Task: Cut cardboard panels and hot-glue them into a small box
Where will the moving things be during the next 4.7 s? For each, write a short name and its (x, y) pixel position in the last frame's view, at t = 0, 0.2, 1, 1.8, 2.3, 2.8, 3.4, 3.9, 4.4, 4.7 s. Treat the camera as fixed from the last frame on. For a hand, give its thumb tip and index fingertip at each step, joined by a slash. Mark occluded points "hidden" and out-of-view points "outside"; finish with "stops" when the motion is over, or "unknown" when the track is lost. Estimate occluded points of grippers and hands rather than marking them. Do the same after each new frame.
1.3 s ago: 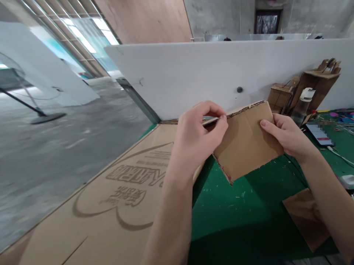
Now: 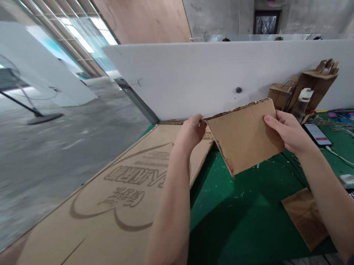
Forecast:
three-sided cardboard box: (245, 137) (244, 137) (249, 108) (249, 93) (252, 100) (236, 86) (231, 94) (228, 100) stops
small cardboard panel: (305, 218) (305, 218) (305, 218) (305, 218) (305, 218) (305, 218) (305, 218) (305, 218) (311, 218) (279, 202)
right hand: (265, 117)/(257, 116) (264, 118)/(257, 118) (252, 133)/(261, 140) (256, 127)/(258, 130) (260, 121)/(266, 126) (248, 136)/(241, 136) (239, 148)/(232, 144) (263, 149)/(260, 155) (289, 204)/(276, 182) (265, 184)/(266, 180)

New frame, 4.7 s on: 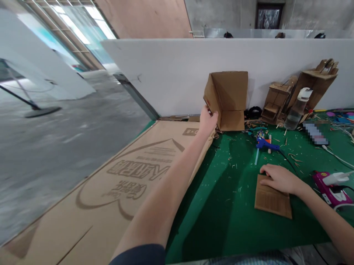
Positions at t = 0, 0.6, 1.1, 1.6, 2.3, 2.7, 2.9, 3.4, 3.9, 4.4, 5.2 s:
small cardboard panel: (273, 197) (250, 172) (238, 132) (234, 122) stops
large printed cardboard sheet: (119, 191) (119, 191) (119, 191) (119, 191) (123, 192) (124, 191) (124, 191) (123, 191) (123, 192) (105, 183) (114, 177)
blue hot glue gun: (267, 145) (267, 145) (267, 145) (267, 145) (267, 145) (265, 144) (270, 141) (286, 146) (290, 148) (292, 151) (292, 151)
left hand: (217, 112)/(214, 106) (214, 115)/(205, 105) (242, 140)/(240, 141) (240, 131)/(234, 122) (209, 147)/(204, 136) (205, 146)/(206, 140) (205, 146)/(207, 138) (200, 138)/(199, 137) (207, 149)/(201, 143) (187, 126)/(182, 124) (194, 130)/(191, 126)
right hand: (261, 180)/(262, 177) (255, 154)/(257, 155) (269, 146)/(270, 141) (252, 160)/(251, 151) (270, 151)/(267, 140) (269, 148)/(268, 141) (274, 144)/(274, 139) (291, 152)/(293, 146) (292, 153)/(295, 150) (260, 160)/(260, 154) (194, 144)/(192, 143)

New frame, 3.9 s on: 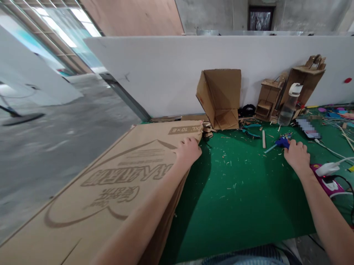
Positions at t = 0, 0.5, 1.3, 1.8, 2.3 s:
large printed cardboard sheet: (108, 194) (86, 184) (95, 177) stops
left hand: (201, 147)/(194, 142) (177, 123)/(172, 121) (185, 127)/(182, 123) (181, 121)/(178, 115) (182, 122)/(179, 117)
right hand: (286, 148)/(289, 144) (254, 155)/(254, 150) (187, 143)/(185, 143) (165, 184)/(166, 170) (171, 177)/(179, 161)

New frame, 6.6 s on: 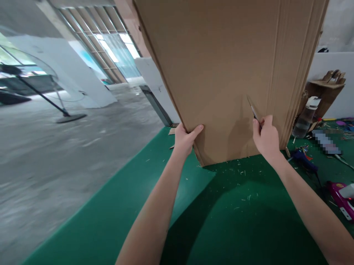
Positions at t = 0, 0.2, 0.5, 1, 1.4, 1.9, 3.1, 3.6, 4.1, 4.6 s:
large printed cardboard sheet: (230, 70) (231, 71) (229, 73) (235, 72) (259, 74) (254, 73) (217, 76) (235, 79) (245, 78) (246, 77)
slim utility knife: (254, 113) (257, 114) (254, 115) (259, 112) (256, 112) (266, 124) (276, 155) (278, 156) (265, 141) (262, 119)
left hand: (204, 126)/(197, 121) (201, 125)/(196, 120) (204, 125)/(198, 117) (205, 122)/(200, 116) (223, 124)/(218, 117) (221, 125)/(215, 117) (191, 120)/(182, 113) (209, 122)/(201, 115) (218, 120)/(208, 114) (211, 115)/(208, 121)
right hand: (256, 122)/(257, 122) (256, 124)/(256, 118) (254, 129)/(252, 121) (259, 127)/(254, 116) (258, 128)/(252, 116) (264, 135)/(263, 129) (283, 158)/(278, 157) (284, 159)/(277, 157) (265, 148)/(262, 141) (264, 133)/(265, 115)

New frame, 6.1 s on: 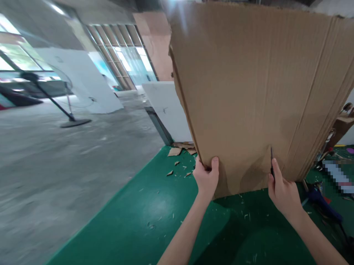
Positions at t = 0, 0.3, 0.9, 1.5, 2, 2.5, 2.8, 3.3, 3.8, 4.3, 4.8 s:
large printed cardboard sheet: (254, 96) (258, 108) (259, 108) (257, 108) (257, 112) (258, 105) stops
slim utility knife: (272, 161) (273, 170) (273, 161) (273, 159) (274, 156) (275, 158) (278, 159) (275, 150) (274, 147) stops
left hand: (215, 156)/(208, 154) (214, 156)/(209, 157) (214, 157)/(208, 159) (214, 157)/(208, 159) (214, 156)/(209, 158) (215, 156)/(210, 158) (215, 156)/(210, 158) (215, 157)/(211, 159) stops
right hand: (270, 178)/(272, 159) (271, 177)/(272, 160) (273, 177)/(276, 159) (273, 179)/(276, 160) (274, 178)/(278, 160) (276, 177)/(277, 157) (278, 177)/(280, 158) (276, 173)/(276, 151) (279, 172)/(275, 151) (280, 175)/(275, 152) (280, 175)/(276, 152)

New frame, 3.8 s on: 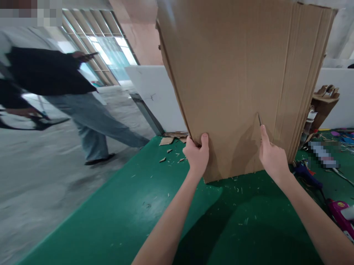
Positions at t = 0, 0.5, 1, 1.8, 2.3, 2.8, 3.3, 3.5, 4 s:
slim utility knife: (260, 123) (260, 123) (261, 123) (266, 119) (264, 116) (261, 115) (260, 117) (262, 120) (259, 120)
right hand: (264, 145)/(261, 127) (266, 149)/(261, 129) (265, 148)/(262, 128) (274, 128)/(265, 121) (272, 123)/(265, 124) (264, 122)/(263, 124) (272, 127)/(264, 123) (277, 139)/(264, 120) (271, 149)/(260, 124)

